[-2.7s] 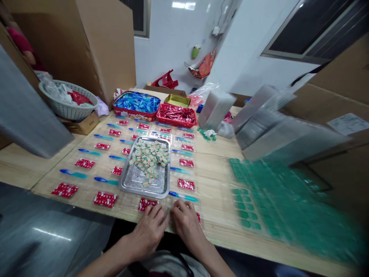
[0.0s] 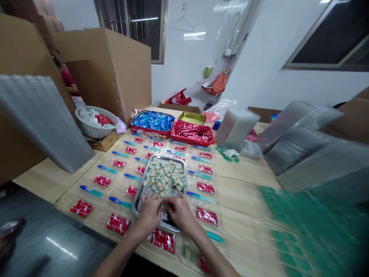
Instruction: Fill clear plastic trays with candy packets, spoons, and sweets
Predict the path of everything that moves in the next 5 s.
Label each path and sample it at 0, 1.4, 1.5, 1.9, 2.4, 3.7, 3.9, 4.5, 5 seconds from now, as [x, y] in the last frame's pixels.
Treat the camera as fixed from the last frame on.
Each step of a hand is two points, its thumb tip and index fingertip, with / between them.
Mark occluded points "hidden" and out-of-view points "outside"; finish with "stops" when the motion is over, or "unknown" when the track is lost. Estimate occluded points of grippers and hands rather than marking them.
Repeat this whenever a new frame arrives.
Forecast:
stack of green-edged sweets: [163, 207] [153, 208] [154, 208] [153, 205] [155, 205] [156, 206] [157, 207] [158, 205] [157, 209]
left hand: [160, 208]/[164, 206] [153, 208]/[156, 209] [153, 208]/[156, 209] [155, 207]/[159, 206] [153, 202]/[155, 204] [154, 212]/[157, 211] [154, 210]/[157, 211] [153, 208]/[156, 207] [153, 212]/[156, 210]
right hand: [170, 207]/[163, 207] [165, 194]/[161, 196] [166, 193]/[162, 195] [168, 197]/[164, 199] [166, 203]/[164, 207] [163, 208]/[159, 211] [164, 210]/[158, 210] [169, 209]/[162, 204] [164, 214]/[157, 209]

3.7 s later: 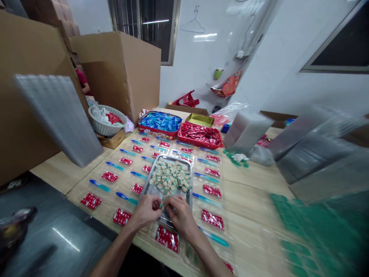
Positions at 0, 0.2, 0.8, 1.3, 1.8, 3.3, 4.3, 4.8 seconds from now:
stack of green-edged sweets: [162, 205] [162, 205] [164, 204] [163, 208] [162, 209] [160, 207] [160, 207] [154, 211]
left hand: [160, 210]/[163, 209] [160, 208]/[162, 209] [159, 206]/[162, 206] [159, 210]/[162, 209] [156, 211]/[161, 212] [154, 211]/[158, 209] [155, 210]/[159, 213] [152, 214]/[156, 213]
right hand: [169, 207]/[164, 209] [170, 209]/[164, 208] [174, 208]/[168, 203] [169, 213]/[162, 208] [169, 213]/[161, 207] [167, 211]/[159, 208] [166, 209]/[159, 210] [161, 211]/[156, 213]

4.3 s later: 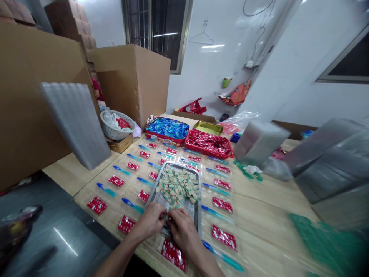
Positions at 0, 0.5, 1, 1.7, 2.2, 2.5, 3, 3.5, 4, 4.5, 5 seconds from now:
stack of green-edged sweets: [167, 218] [160, 223] [150, 239] [146, 240] [150, 238] [150, 238] [150, 238] [150, 238] hidden hidden hidden
left hand: [161, 221]/[164, 224] [158, 225]/[162, 225] [144, 216]/[146, 216] [135, 254]/[148, 245] [144, 253]/[149, 248] [162, 210]/[165, 215] [166, 209]/[170, 211] [167, 222]/[173, 219] [165, 221]/[171, 222] [166, 222]/[173, 219] [167, 220]/[174, 217]
right hand: [172, 221]/[165, 221] [167, 223]/[162, 225] [158, 238]/[153, 241] [157, 243]/[150, 245] [161, 237]/[155, 237] [182, 209]/[179, 212] [182, 212]/[183, 209] [179, 224]/[174, 220] [184, 220]/[178, 219] [184, 225]/[175, 216] [180, 227]/[173, 215]

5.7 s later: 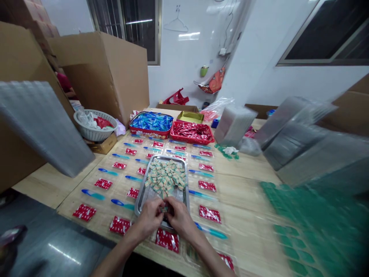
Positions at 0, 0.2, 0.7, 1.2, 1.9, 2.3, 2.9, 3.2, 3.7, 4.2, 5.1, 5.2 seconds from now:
stack of green-edged sweets: [164, 209] [164, 208] [164, 207] [164, 206] [164, 206] [164, 207] [163, 207] [163, 206] [162, 207] [160, 200] [194, 206] [193, 208]
left hand: [159, 215]/[164, 212] [159, 215]/[163, 214] [160, 213]/[165, 211] [158, 213]/[162, 209] [158, 213]/[163, 213] [160, 212]/[164, 206] [160, 213]/[163, 206] [160, 213]/[164, 206] [158, 213]/[164, 196] [159, 211]/[164, 196] [163, 208]/[163, 196] [163, 207]/[162, 197]
right hand: [170, 215]/[163, 208] [170, 216]/[163, 207] [171, 215]/[164, 203] [171, 214]/[165, 207] [171, 208]/[165, 207] [172, 216]/[163, 207] [170, 214]/[163, 205] [170, 214]/[164, 205] [169, 214]/[162, 208] [164, 214]/[159, 210] [197, 209]/[194, 208] [197, 210]/[193, 211]

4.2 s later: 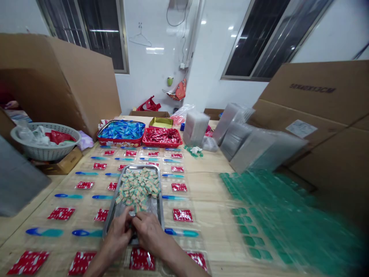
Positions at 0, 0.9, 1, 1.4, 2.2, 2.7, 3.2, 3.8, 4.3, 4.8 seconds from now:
stack of green-edged sweets: [132, 215] [167, 212] [165, 214] [167, 215] hidden hidden hidden hidden hidden hidden
left hand: [131, 229]/[136, 210] [135, 223]/[135, 210] [135, 223]/[134, 211] [134, 223]/[134, 213] [135, 212]/[140, 209] [133, 219]/[139, 211] [132, 220]/[137, 218] [137, 222]/[143, 216] [133, 222]/[138, 219] [131, 230]/[138, 220]
right hand: [137, 230]/[132, 227] [170, 214]/[166, 215] [170, 215]/[166, 217] [168, 212]/[166, 217] [146, 217]/[144, 214] [148, 217]/[142, 218] [149, 218]/[143, 220] [151, 221]/[144, 221] [151, 220]/[146, 223] [144, 226]/[137, 224]

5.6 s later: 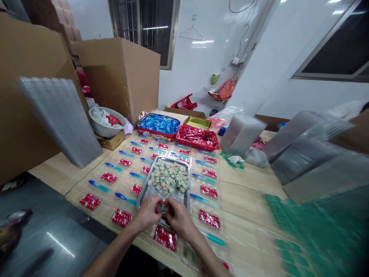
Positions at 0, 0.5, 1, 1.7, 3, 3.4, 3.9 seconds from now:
stack of green-edged sweets: [163, 209] [164, 208] [163, 208] [163, 205] [194, 182] hidden hidden
left hand: [158, 214]/[163, 208] [157, 213]/[163, 207] [158, 214]/[165, 208] [158, 213]/[165, 205] [160, 207]/[162, 203] [156, 193]/[160, 190] [157, 190]/[161, 186]
right hand: [170, 216]/[165, 210] [170, 216]/[166, 212] [169, 215]/[162, 212] [167, 214]/[161, 212] [199, 186]/[194, 185] [188, 186]/[185, 185] [168, 186]/[165, 187]

